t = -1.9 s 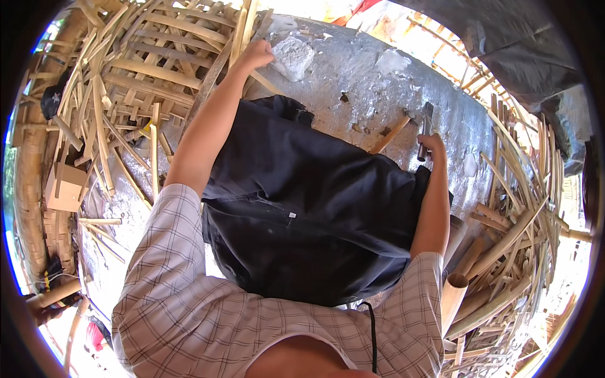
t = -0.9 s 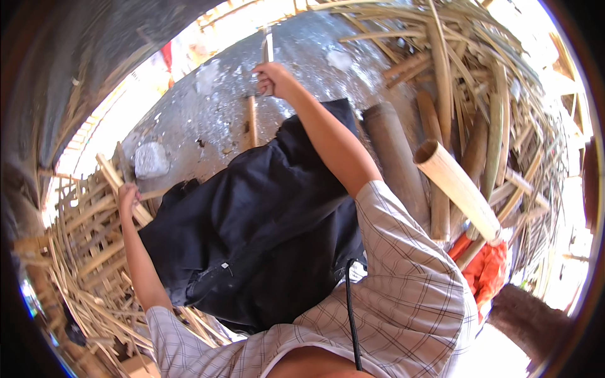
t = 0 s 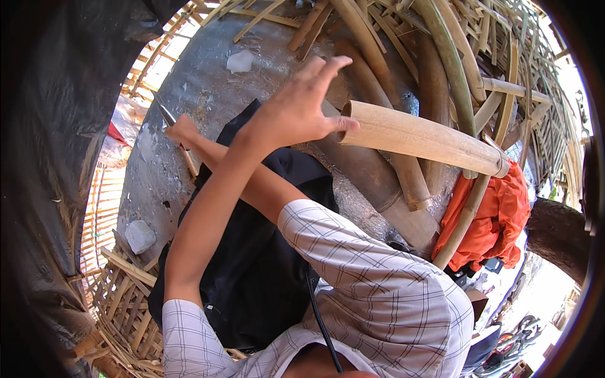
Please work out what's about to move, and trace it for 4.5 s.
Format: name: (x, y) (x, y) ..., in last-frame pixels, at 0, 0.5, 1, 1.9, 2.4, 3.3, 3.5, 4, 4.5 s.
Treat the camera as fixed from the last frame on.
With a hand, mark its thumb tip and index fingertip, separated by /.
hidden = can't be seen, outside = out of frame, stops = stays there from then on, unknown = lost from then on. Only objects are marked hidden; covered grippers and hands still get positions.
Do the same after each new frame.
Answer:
large knife with steel handle: (166, 113) (167, 117) (181, 111) (185, 103) (176, 107) (75, 167) (63, 192) (56, 188) (16, 176)
thick pale hollow bamboo tube: (425, 138) (430, 139) hidden (83, 285) (79, 257) (83, 263) stops
left hand: (353, 117)/(348, 66) (382, 143)/(364, 108) unknown
right hand: (172, 130)/(177, 133) (163, 135)/(168, 138) (179, 123)/(185, 126) (195, 117)/(202, 115) (189, 122)/(195, 119) (101, 186)/(110, 187) (84, 203)/(96, 200) (79, 204)/(85, 192) (53, 203)/(54, 181)

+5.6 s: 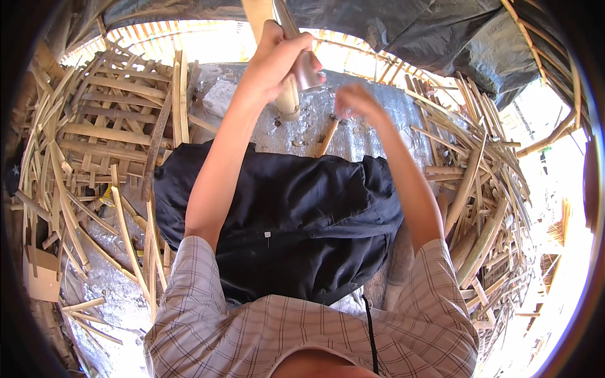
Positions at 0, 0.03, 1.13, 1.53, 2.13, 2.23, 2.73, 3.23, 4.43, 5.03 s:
large knife with steel handle: (286, 24) (287, 21) (277, 15) (294, 22) (317, 29) (320, 32) (314, 34) (317, 33) (299, 21) (334, 38)
thick pale hollow bamboo tube: (265, 33) (267, 21) (291, 38) (309, 41) (315, 36) (320, 38) (322, 32) (325, 23) (322, 51) (355, 77)
hammer with wooden handle: (328, 137) (328, 137) (400, 43) outside outside (381, 18) outside outside (405, 44) (444, 63)
left hand: (318, 43)/(311, 36) (313, 41)/(307, 35) (275, 24)/(274, 20) (299, 28)/(296, 25) (326, 45)/(320, 33) (329, 48)/(321, 38) (326, 49)/(314, 43) (329, 53)/(315, 46) (269, 51)/(281, 20) (287, 33)/(304, 24)
right hand: (338, 92)/(338, 104) (333, 104)/(335, 114) (395, 58)/(389, 66) (402, 22)/(408, 39) (405, 24)/(416, 33) (398, 37)/(409, 45) (411, 26)/(421, 40) (427, 26)/(432, 42) (397, 63)/(399, 84) (415, 89)/(426, 96)

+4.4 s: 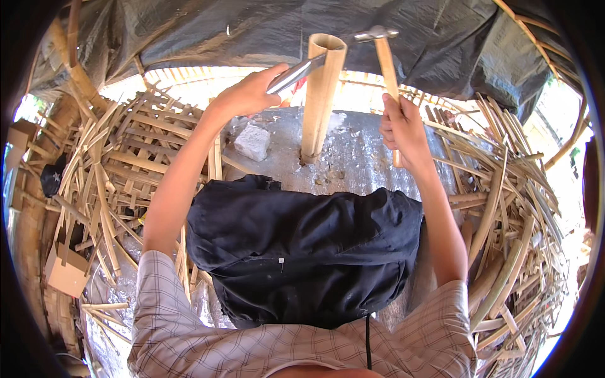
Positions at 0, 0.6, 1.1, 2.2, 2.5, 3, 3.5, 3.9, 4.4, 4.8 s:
large knife with steel handle: (296, 72) (332, 82) (302, 77) (282, 56) (291, 55) (299, 50) (293, 58) (272, 64) (259, 71) (275, 71)
thick pale hollow bamboo tube: (320, 96) (357, 115) (343, 110) (328, 95) (333, 95) (331, 93) (327, 95) (314, 95) (304, 94) (315, 96)
hammer with wooden handle: (389, 76) (431, 86) (376, 51) (337, 31) (349, 29) (371, 29) (377, 29) (345, 60) (337, 92) (384, 20)
left hand: (273, 102)/(282, 73) (290, 83)/(305, 73) (270, 84)/(280, 76) (245, 69)/(246, 63) (268, 72)/(253, 76) (288, 67)/(267, 59) (271, 78)/(255, 75) (251, 89)/(239, 86) (244, 97)/(232, 92) (254, 95)/(242, 89)
right hand: (383, 97)/(389, 115) (405, 117)/(419, 122) (361, 100)/(377, 87) (339, 61)/(352, 53) (348, 58)/(359, 49) (361, 58)/(372, 60) (369, 49)/(378, 56) (354, 75)/(368, 81) (350, 100)/(362, 106) (363, 31)/(372, 32)

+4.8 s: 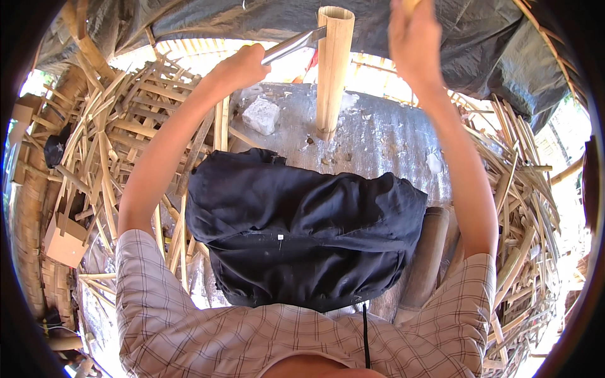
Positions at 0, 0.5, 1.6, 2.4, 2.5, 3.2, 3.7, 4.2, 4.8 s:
large knife with steel handle: (293, 44) (304, 50) (303, 61) (312, 65) (319, 65) (336, 73) (327, 77) (333, 90) (327, 98)
thick pale hollow bamboo tube: (332, 74) (337, 72) (335, 74) (340, 75) (345, 74) (360, 78) (354, 76) (365, 84) (363, 86)
hammer with wooden handle: (410, 5) (423, 8) (374, 84) (394, 27) (442, 17) (477, 39) (444, 30) (374, 82) (372, 100)
left hand: (269, 66)/(257, 61) (279, 74)/(267, 67) (276, 85)/(267, 80) (289, 89)/(277, 82) (293, 89)/(281, 81) (307, 95)/(298, 87) (298, 97)/(293, 91) (301, 110)/(296, 100) (296, 114)/(294, 107)
right hand: (388, 13)/(397, 15) (405, 13)/(417, 24) (377, 97)/(385, 106) (397, 55)/(406, 71) (422, 22)/(424, 36) (443, 50)/(437, 60) (434, 62)/(435, 78) (381, 108)/(389, 122) (377, 122)/(381, 133)

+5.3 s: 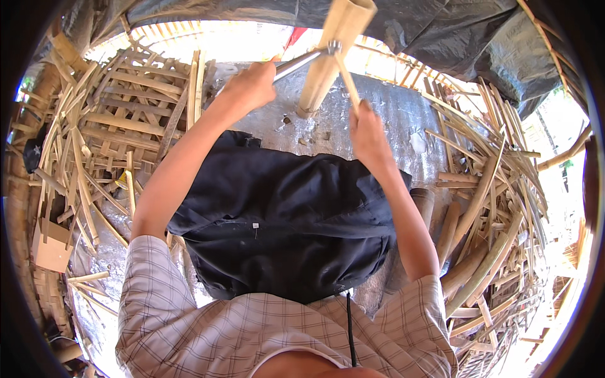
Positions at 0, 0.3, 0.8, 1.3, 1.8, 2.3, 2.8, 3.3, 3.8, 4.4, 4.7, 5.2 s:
large knife with steel handle: (297, 63) (273, 64) (264, 68) (272, 68) (280, 70) (285, 81) (296, 69) (297, 69) (277, 59) (281, 59) (284, 60) (284, 64)
thick pale hollow bamboo tube: (328, 59) (307, 48) (300, 42) (307, 49) (313, 48) (327, 50) (350, 62) (352, 74) (326, 50) (332, 50) (336, 50) (340, 53)
hammer with wooden handle: (348, 82) (355, 53) (319, 117) (340, 74) (392, 14) (331, 104) (338, 128) (376, 84) (356, 65) (342, 63) (323, 84) (323, 81)
left hand: (267, 89)/(259, 81) (249, 89)/(240, 82) (241, 97)/(234, 89) (246, 97)/(239, 89) (251, 98)/(242, 92) (259, 105)/(252, 96) (258, 54)/(255, 54) (266, 48)/(257, 57) (240, 46)/(238, 55) (238, 45)/(239, 53) (238, 46)/(240, 55) (242, 47)/(243, 56)
right hand: (354, 109)/(363, 114) (361, 90)/(369, 107) (329, 129)/(340, 135) (339, 87)/(348, 88) (376, 54)/(378, 66) (324, 126)/(328, 136) (323, 148)/(327, 154) (370, 119)/(357, 134) (351, 100)/(350, 119) (333, 96)/(342, 107) (327, 104)/(335, 108) (329, 98)/(337, 104)

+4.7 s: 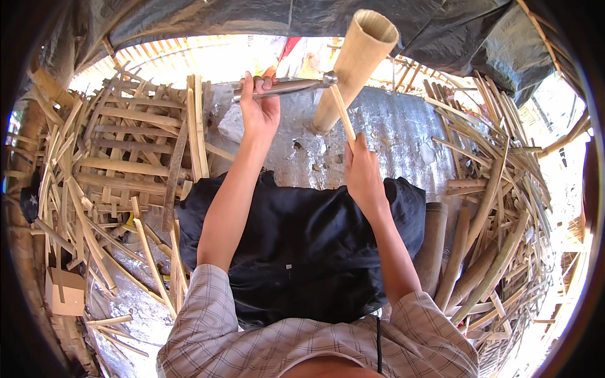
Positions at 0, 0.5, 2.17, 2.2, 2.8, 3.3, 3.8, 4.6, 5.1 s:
large knife with steel handle: (295, 87) (296, 91) (296, 95) (296, 95) (264, 84) (277, 88) (272, 85) (291, 93) (284, 90)
thick pale hollow bamboo tube: (352, 73) (356, 76) (360, 79) (360, 79) (311, 61) (332, 65) (318, 57) (346, 72) (331, 63)
hammer with wooden handle: (343, 115) (343, 112) (342, 114) (344, 108) (352, 105) (327, 98) (333, 125) (405, 62) (394, 51)
left hand: (241, 73)/(245, 84) (247, 74)/(249, 85) (252, 77)/(259, 86) (251, 76)/(258, 85) (219, 80)/(222, 89) (236, 77)/(237, 87) (235, 79)/(236, 90) (256, 77)/(252, 87) (251, 78)/(245, 88)
right hand: (349, 138)/(357, 141) (351, 131)/(359, 136) (347, 139)/(353, 144) (349, 136)/(356, 143) (352, 135)/(360, 148) (337, 128)/(345, 135) (342, 141)/(349, 147) (373, 99)/(377, 104) (368, 95)/(375, 102)

